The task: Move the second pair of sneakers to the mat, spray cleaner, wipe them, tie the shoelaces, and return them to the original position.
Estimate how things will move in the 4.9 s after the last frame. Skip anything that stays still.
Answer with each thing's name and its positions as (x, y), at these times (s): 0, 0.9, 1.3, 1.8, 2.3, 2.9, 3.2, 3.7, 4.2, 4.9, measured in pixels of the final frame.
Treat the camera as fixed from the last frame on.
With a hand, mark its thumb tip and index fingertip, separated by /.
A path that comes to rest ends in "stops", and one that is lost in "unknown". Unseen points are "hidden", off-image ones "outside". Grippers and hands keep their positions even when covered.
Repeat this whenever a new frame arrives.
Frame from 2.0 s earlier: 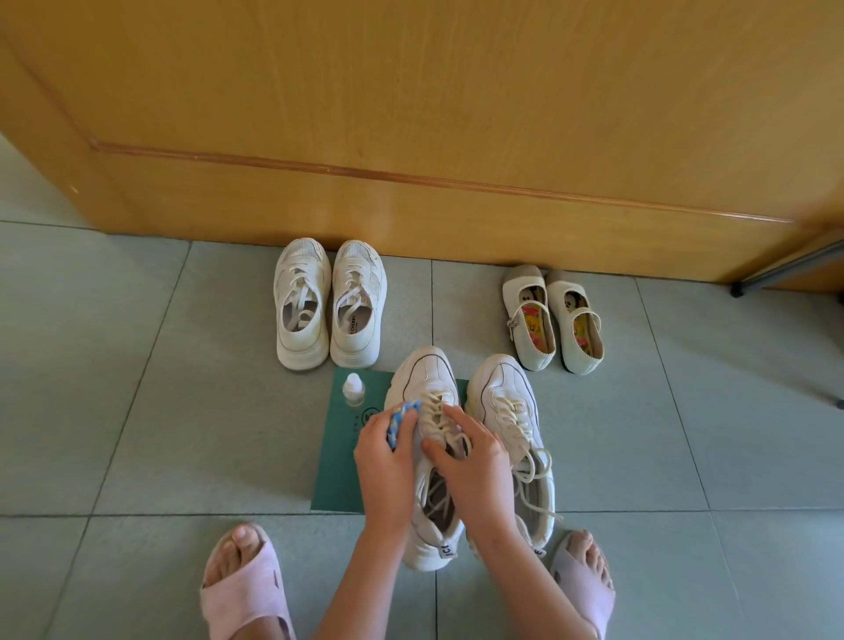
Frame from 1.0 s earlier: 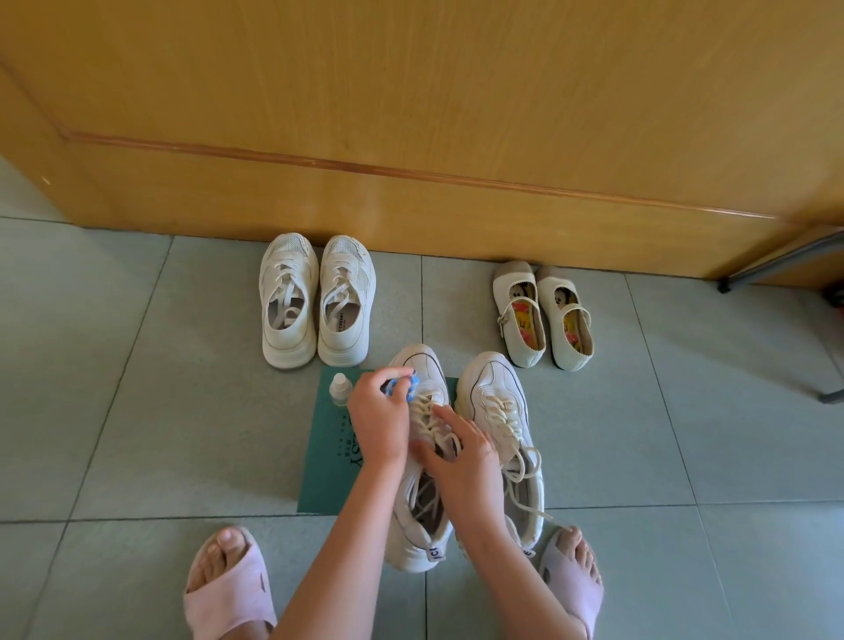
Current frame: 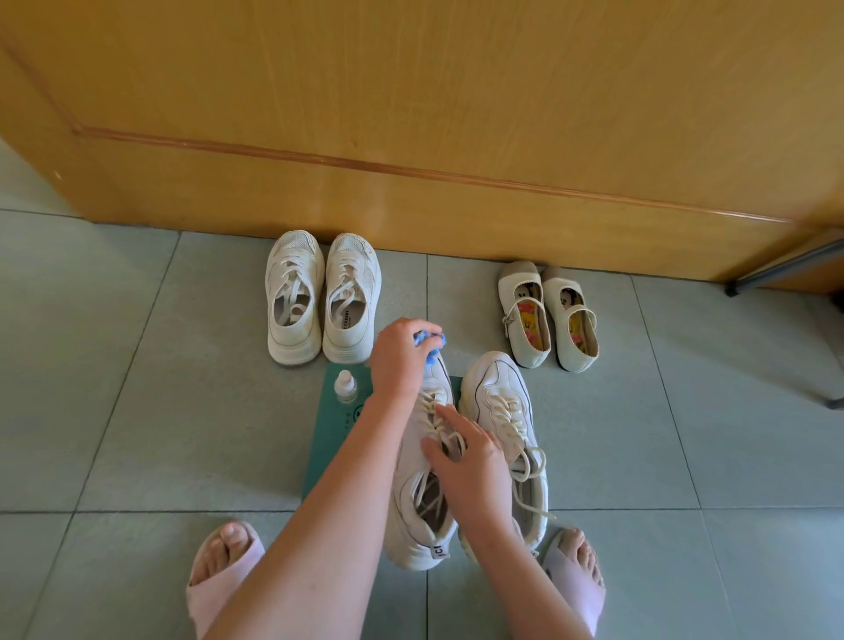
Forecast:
blue checkered cloth: (430, 346) (408, 393) (400, 435) (415, 340) (407, 381) (390, 442) (388, 431) (402, 456) (389, 528) (385, 419)
left hand: (438, 336)/(441, 331) (407, 385)/(411, 375) (408, 424)/(412, 411) (417, 330)/(424, 326) (404, 379)/(407, 368) (388, 434)/(391, 421) (388, 412)/(389, 402) (412, 443)/(416, 430) (401, 505)/(404, 492) (390, 408)/(388, 396)

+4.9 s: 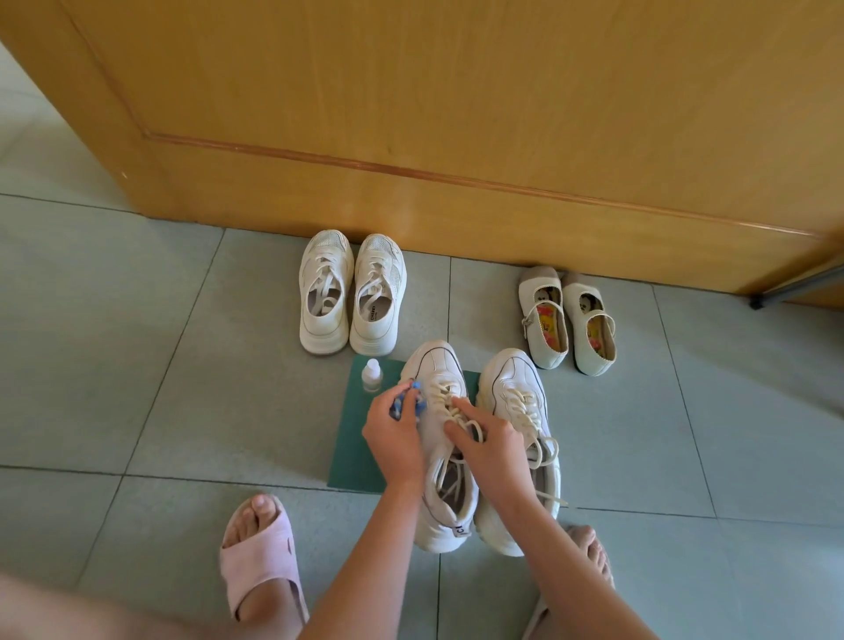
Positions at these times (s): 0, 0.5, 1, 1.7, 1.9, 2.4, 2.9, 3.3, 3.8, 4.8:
blue checkered cloth: (409, 401) (413, 489) (426, 551) (374, 448) (387, 445) (393, 455) (402, 470) stops
white shoelace: (447, 402) (447, 402) (447, 402) (447, 402) (451, 404) (448, 451) (452, 424) (460, 416) (460, 374) (471, 394)
left hand: (413, 393)/(411, 382) (422, 473)/(422, 463) (434, 528)/(433, 520) (374, 437)/(371, 420) (383, 435)/(387, 418) (458, 439)/(433, 421) (444, 402)/(456, 405) (445, 374)/(456, 363) (475, 340)/(481, 365) (433, 380)/(450, 383)
right hand: (448, 420)/(453, 391) (448, 415)/(453, 389) (447, 416)/(452, 392) (449, 413)/(455, 390) (457, 423)/(466, 413) (476, 418)/(475, 428) (488, 393)/(494, 415) (506, 356)/(491, 362) (477, 363)/(482, 374) (519, 359)/(523, 359)

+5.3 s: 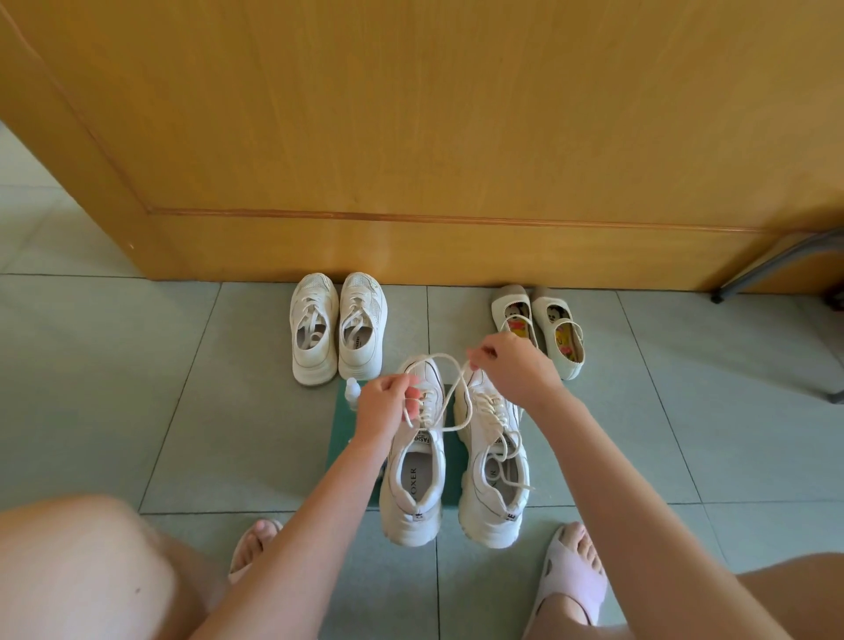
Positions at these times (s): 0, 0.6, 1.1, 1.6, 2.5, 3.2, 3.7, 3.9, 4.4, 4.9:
white shoelace: (443, 401) (447, 393) (447, 363) (435, 381) (433, 407) (428, 398) (431, 403) (436, 395) (428, 402) (422, 407)
left hand: (409, 380)/(421, 385) (451, 397)/(428, 412) (435, 386)/(435, 411) (419, 376)/(426, 388) (425, 386)/(429, 389) (426, 392)/(424, 385) (424, 397)/(423, 387) (422, 392)/(422, 390) (422, 395)/(423, 389) (386, 401)/(373, 409)
right hand: (478, 348)/(476, 370) (453, 345)/(453, 372) (481, 320)/(495, 320) (417, 407)/(429, 421) (441, 404)/(443, 419) (444, 402)/(422, 394) (443, 405)/(442, 398) (499, 371)/(488, 368) (426, 398)/(430, 391) (449, 412)/(454, 415)

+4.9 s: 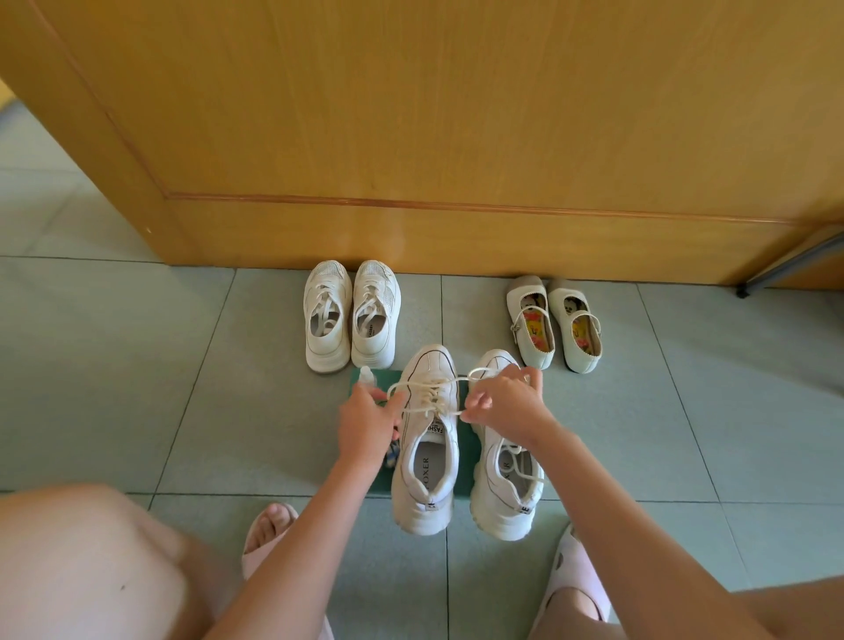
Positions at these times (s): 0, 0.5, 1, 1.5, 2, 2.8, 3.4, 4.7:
left hand: (400, 390)/(387, 398) (426, 410)/(419, 404) (416, 380)/(397, 409) (436, 383)/(447, 391) (454, 389)/(457, 405) (436, 376)/(447, 381) (435, 394)/(437, 387) (445, 390)/(441, 383)
right hand: (463, 403)/(468, 406) (452, 414)/(453, 412) (466, 411)/(468, 412) (435, 386)/(442, 387) (432, 365)/(433, 371) (452, 373)/(453, 381) (444, 409)/(442, 409) (446, 398)/(439, 392)

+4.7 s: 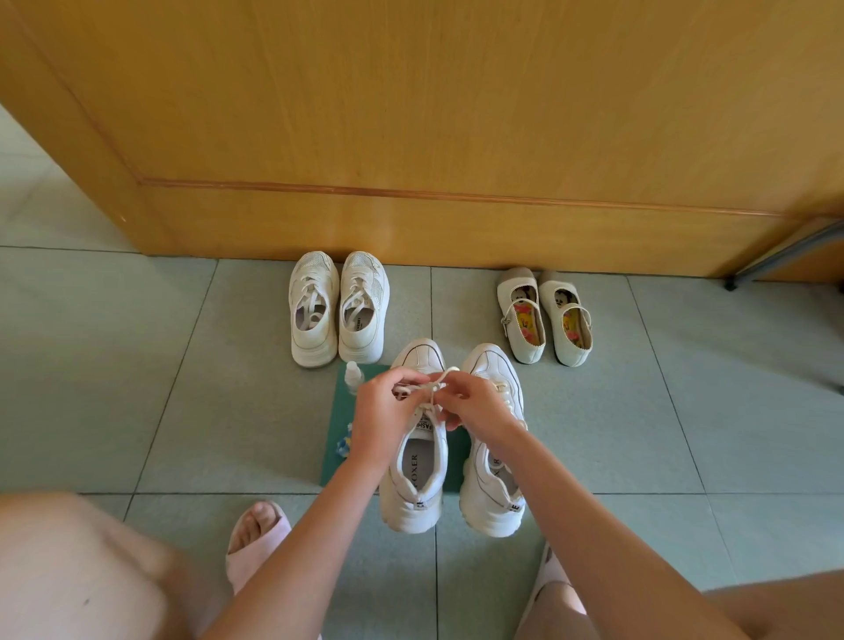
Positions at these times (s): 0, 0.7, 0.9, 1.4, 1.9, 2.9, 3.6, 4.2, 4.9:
white shoelace: (427, 389) (426, 406) (424, 407) (427, 407) (424, 406) (435, 398) (428, 402) stops
white shoelace: (503, 458) (503, 458) (503, 458) (503, 458) (504, 441) (506, 409) (517, 422) (524, 390) (509, 396)
left hand: (434, 387)/(430, 379) (389, 387)/(387, 388) (375, 389)/(375, 388) (386, 407)/(388, 408) (369, 398)/(373, 401) (431, 381)/(435, 379) (509, 429)/(513, 420) (511, 381)/(517, 372) (508, 375)/(515, 372)
right hand: (435, 394)/(428, 388) (483, 398)/(478, 404) (485, 397)/(480, 400) (484, 398)/(480, 410) (493, 396)/(484, 408) (513, 397)/(539, 418) (527, 377)/(535, 398) (519, 364)/(522, 373) (540, 361)/(525, 355)

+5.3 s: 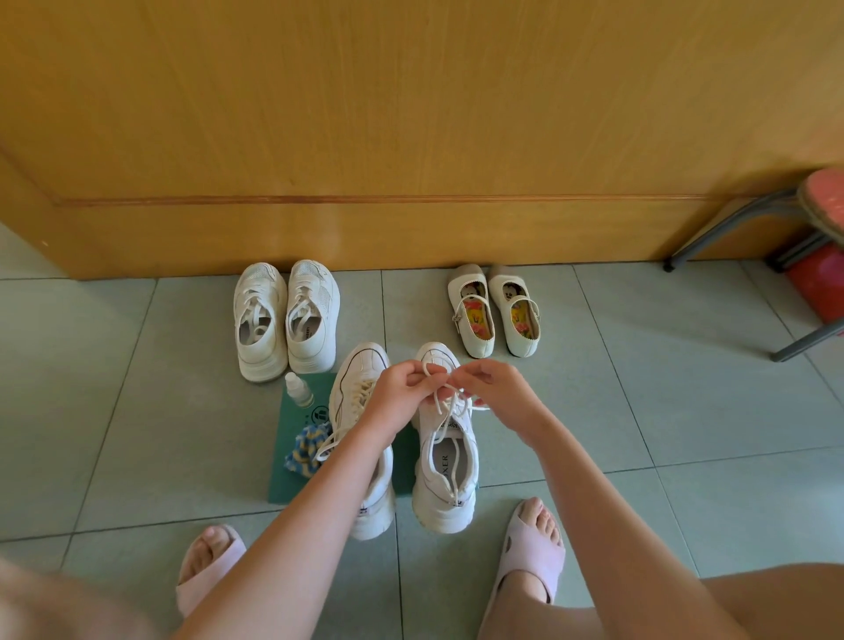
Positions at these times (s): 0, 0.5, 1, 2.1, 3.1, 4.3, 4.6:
white shoelace: (447, 393) (448, 396) (455, 389) (463, 401) (447, 389) (441, 404) (445, 405)
left hand: (444, 376)/(445, 373) (443, 383)/(446, 376) (437, 383)/(442, 386) (449, 385)/(448, 376) (451, 379)/(443, 371) (405, 392)/(403, 381) (417, 406)/(406, 369)
right hand: (452, 374)/(452, 372) (447, 383)/(453, 378) (483, 336)/(491, 336) (468, 389)/(473, 405) (456, 388)/(447, 379) (495, 411)/(499, 418) (472, 396)/(475, 410)

